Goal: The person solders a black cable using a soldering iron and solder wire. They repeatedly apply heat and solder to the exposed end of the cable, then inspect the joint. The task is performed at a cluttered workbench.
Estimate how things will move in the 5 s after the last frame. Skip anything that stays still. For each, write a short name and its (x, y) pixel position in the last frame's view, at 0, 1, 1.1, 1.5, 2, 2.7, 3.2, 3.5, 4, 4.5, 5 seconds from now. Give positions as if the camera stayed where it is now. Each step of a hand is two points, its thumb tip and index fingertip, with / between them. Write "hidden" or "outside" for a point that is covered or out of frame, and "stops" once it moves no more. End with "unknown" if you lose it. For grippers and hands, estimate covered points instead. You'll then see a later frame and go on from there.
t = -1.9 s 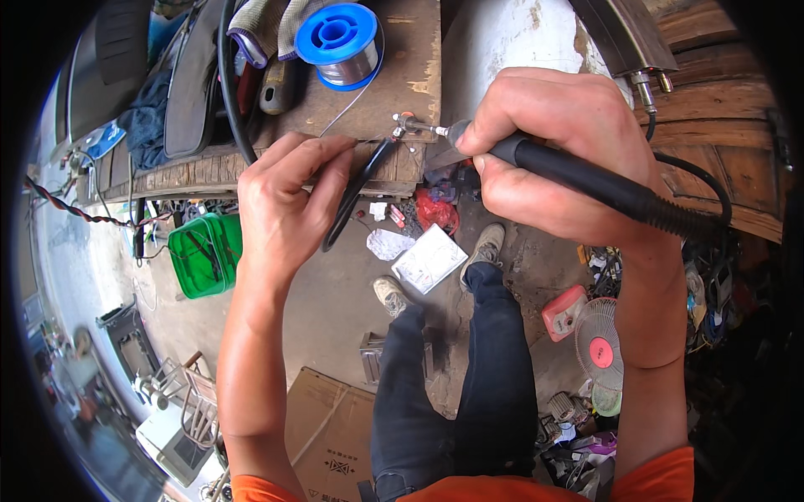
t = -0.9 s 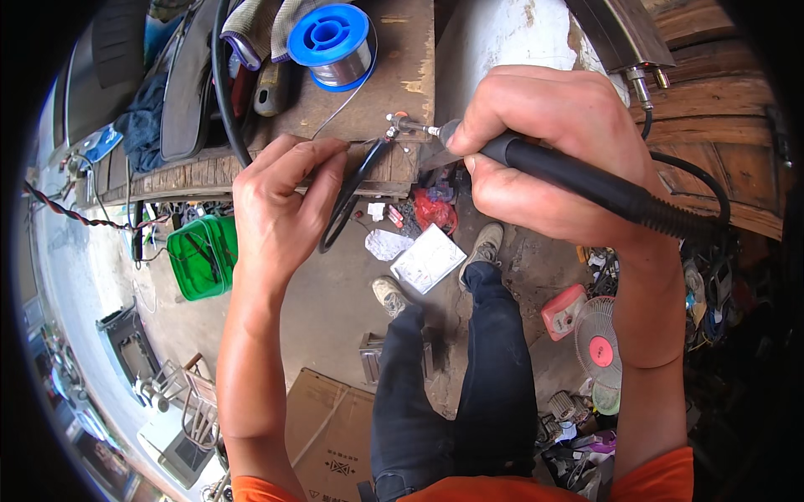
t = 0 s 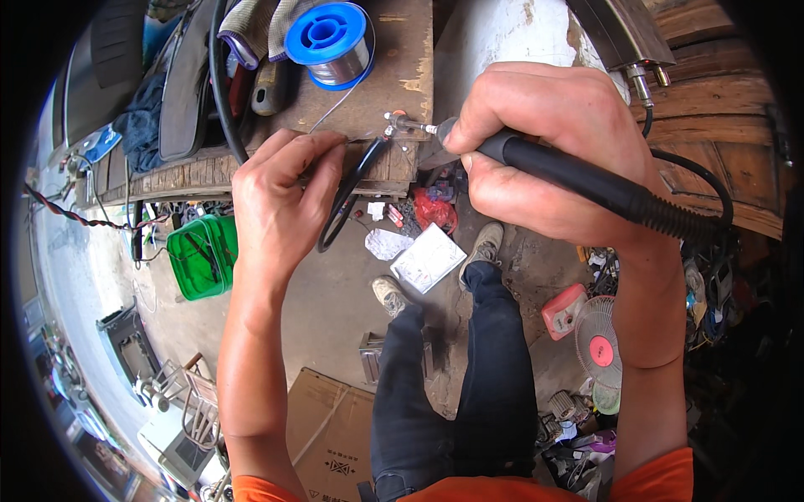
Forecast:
black-handled soldering iron: (544, 162) (543, 161) (543, 161) (543, 160) (543, 162) (545, 161) (547, 168) (543, 162) (541, 160) (539, 177) (534, 176)
black cable with copper ring terminal: (338, 210) (338, 210) (338, 210) (338, 210) (338, 210) (338, 210) (338, 210) (338, 210) (347, 187) stops
thin silver solder wire: (323, 119) (321, 116) (322, 116) (322, 116) (323, 114) (298, 147) stops
left hand: (335, 154)/(334, 141) (337, 153)/(338, 142) (337, 153)/(340, 140) (338, 156)/(339, 145) (342, 153)/(345, 144) (332, 275)/(288, 251) (336, 247)/(278, 228) (319, 260)/(255, 251) (343, 214)/(343, 168) stops

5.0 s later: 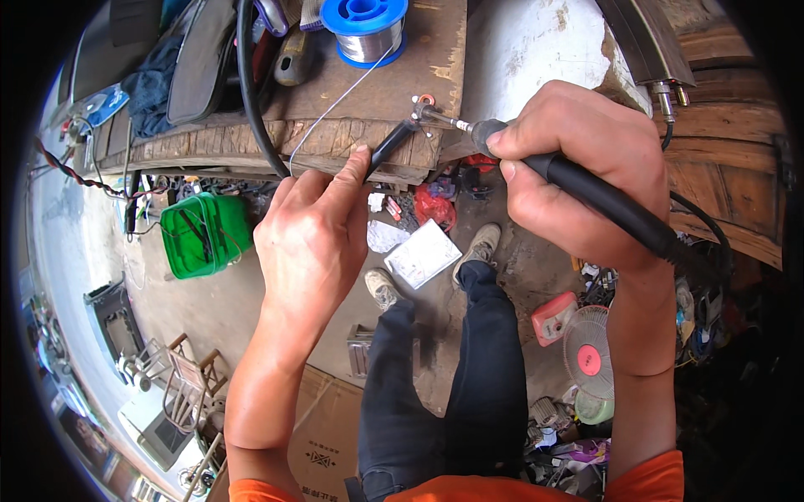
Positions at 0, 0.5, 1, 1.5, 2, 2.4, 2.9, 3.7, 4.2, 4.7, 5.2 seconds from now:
black-handled soldering iron: (563, 173) (559, 190) (562, 181) (557, 188) (560, 180) (564, 179) (561, 176) (566, 172) (573, 177) (568, 184) (560, 171)
right hand: (529, 163)/(520, 147) (527, 174)/(514, 156) (532, 169)/(517, 152) (530, 178)/(517, 161) (536, 171)/(519, 154) (542, 173)/(524, 152) (532, 167)/(516, 149) (540, 161)/(525, 142) (544, 171)/(527, 147) (539, 177)/(525, 157) (536, 165)/(519, 143)

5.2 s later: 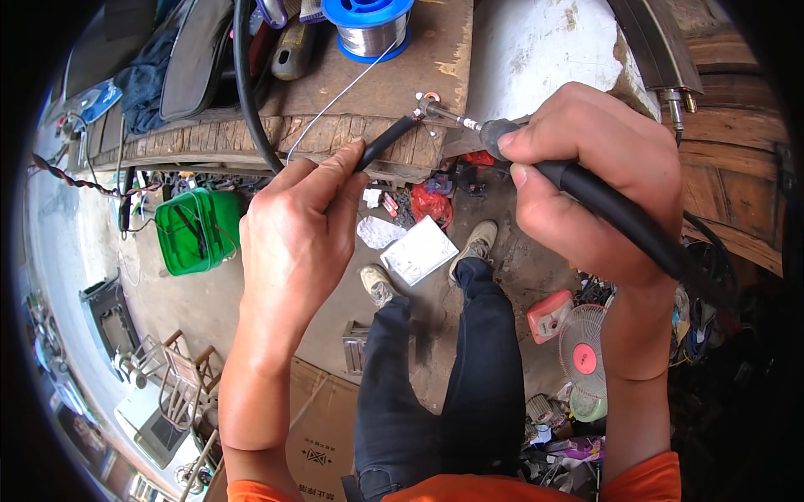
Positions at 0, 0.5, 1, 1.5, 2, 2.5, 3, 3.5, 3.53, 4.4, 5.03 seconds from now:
black-handled soldering iron: (569, 177) (575, 167) (576, 166) (573, 162) (575, 159) (575, 161) (573, 164) (572, 172) (573, 172) (576, 180) (573, 161)
black cable with copper ring terminal: (361, 163) (364, 163) (364, 164) (364, 165) (363, 164) (344, 188) (337, 195) stops
thin silver solder wire: (315, 118) (315, 118) (315, 118) (315, 118) (315, 118) (315, 118) (316, 118) (318, 156) (323, 148) (384, 98) (388, 101)
left hand: (357, 180)/(357, 147) (357, 184)/(358, 150) (359, 185)/(360, 150) (359, 187)/(359, 151) (358, 185)/(358, 149) (349, 198)/(341, 152) (295, 202)/(300, 179) (297, 149)/(294, 124) (302, 141)/(299, 117) (370, 97)/(362, 82) (372, 94)/(365, 83)
right hand: (544, 169)/(529, 147) (546, 159)/(530, 136) (549, 156)/(535, 137) (547, 153)/(534, 133) (552, 156)/(537, 137) (549, 158)/(537, 138) (547, 158)/(537, 142) (541, 162)/(534, 145) (540, 162)/(532, 145) (535, 164)/(525, 148) (539, 153)/(530, 135)

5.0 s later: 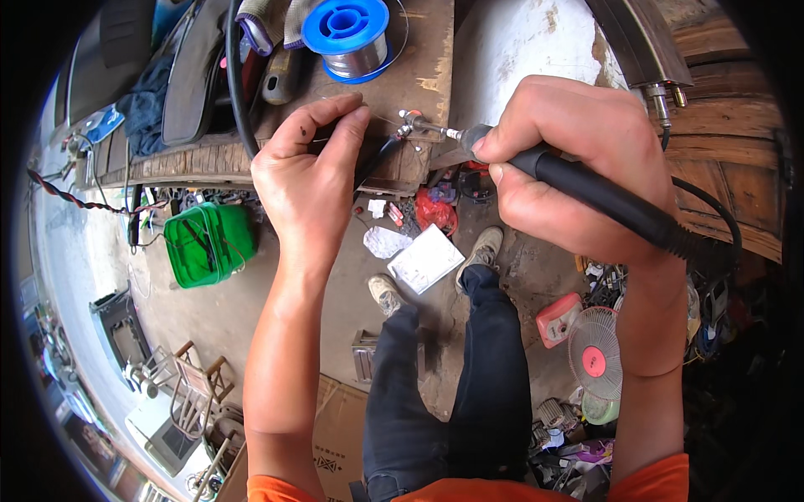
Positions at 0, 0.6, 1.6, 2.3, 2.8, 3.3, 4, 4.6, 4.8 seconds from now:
black-handled soldering iron: (550, 168) (548, 168) (547, 169) (550, 178) (546, 184) (586, 162) (594, 191) (557, 169) (545, 160)
black cable with copper ring terminal: (361, 174) (361, 174) (361, 174) (361, 174) (328, 219) (323, 225) (339, 233) (316, 222) (320, 220)
thin silver solder wire: (376, 118) (378, 115) (387, 115) (324, 123) stops
left hand: (359, 113)/(352, 102) (361, 111)/(354, 101) (377, 114)/(370, 100) (311, 247)/(297, 226) (340, 219)/(327, 210) (333, 222)/(325, 212) (345, 222)/(351, 236) (319, 197)/(334, 225) (326, 200)/(340, 227)
right hand: (517, 163)/(504, 146) (515, 163)/(503, 145) (516, 166)/(505, 148) (514, 168)/(502, 152) (510, 171)/(497, 155) (590, 192)/(589, 160) (594, 215)/(601, 190) (531, 174)/(533, 152) (512, 165)/(513, 143)

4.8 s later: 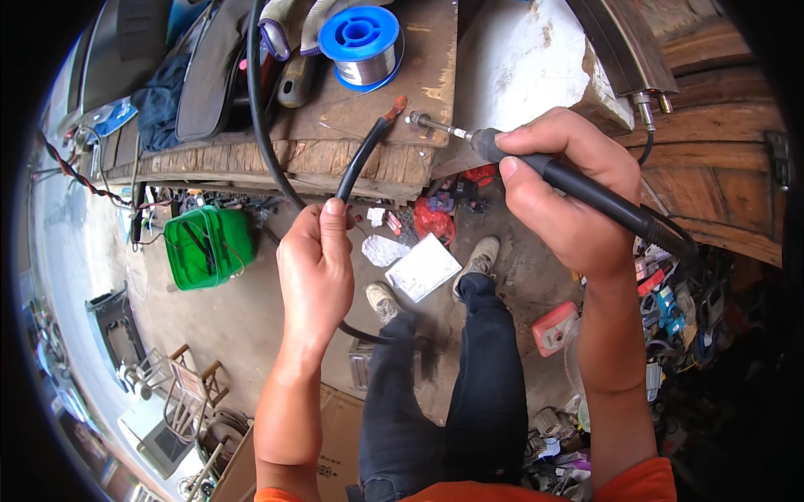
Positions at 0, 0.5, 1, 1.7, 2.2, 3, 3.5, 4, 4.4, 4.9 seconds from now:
black-handled soldering iron: (540, 163) (528, 168) (529, 156) (539, 172) (537, 169) (529, 159) (536, 144) (529, 137) (519, 122) (521, 123)
black cable with copper ring terminal: (334, 213) (349, 217) (356, 218) (362, 219) (373, 224) (364, 241) (306, 231) (261, 195) (262, 192) (271, 203)
left hand: (334, 200)/(345, 228) (348, 208)/(355, 234) (357, 211)/(355, 238) (365, 212)/(363, 240) (376, 219)/(375, 243) (357, 234)/(376, 262) (331, 206)/(312, 255) (325, 148)/(280, 199) (322, 137)/(282, 187) (321, 137)/(284, 192)
right hand: (510, 168)/(512, 147) (504, 166)/(490, 148) (503, 158)/(496, 136) (519, 174)/(520, 150) (518, 168)/(520, 150) (553, 158)/(537, 145) (562, 142)/(544, 130) (547, 133)/(531, 124) (539, 115)/(521, 109) (541, 114)/(522, 102)

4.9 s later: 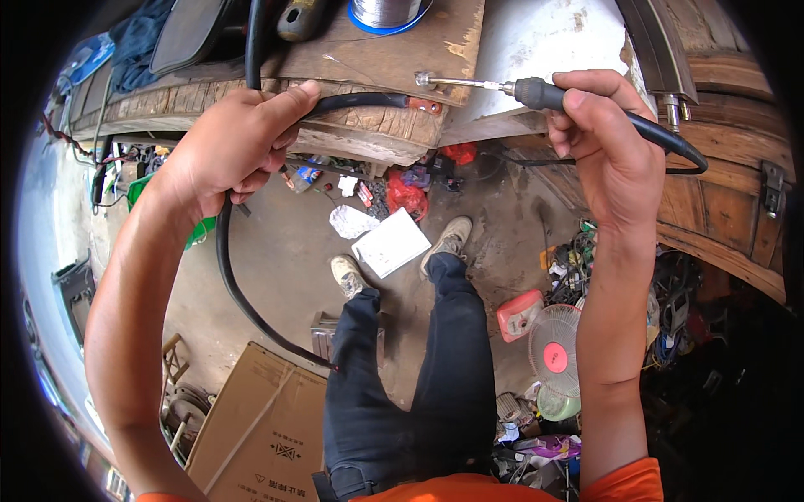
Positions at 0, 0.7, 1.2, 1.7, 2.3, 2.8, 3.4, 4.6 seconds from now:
black-handled soldering iron: (549, 97) (554, 100) (567, 66) (497, 11) (481, 22) (518, 37) (511, 36) (553, 81)
right hand: (574, 92)/(552, 77) (586, 101)/(562, 84) (588, 52)/(563, 39) outside outside (541, 7)/(513, 2) (533, 21)/(513, 11) (565, 78)/(548, 58)

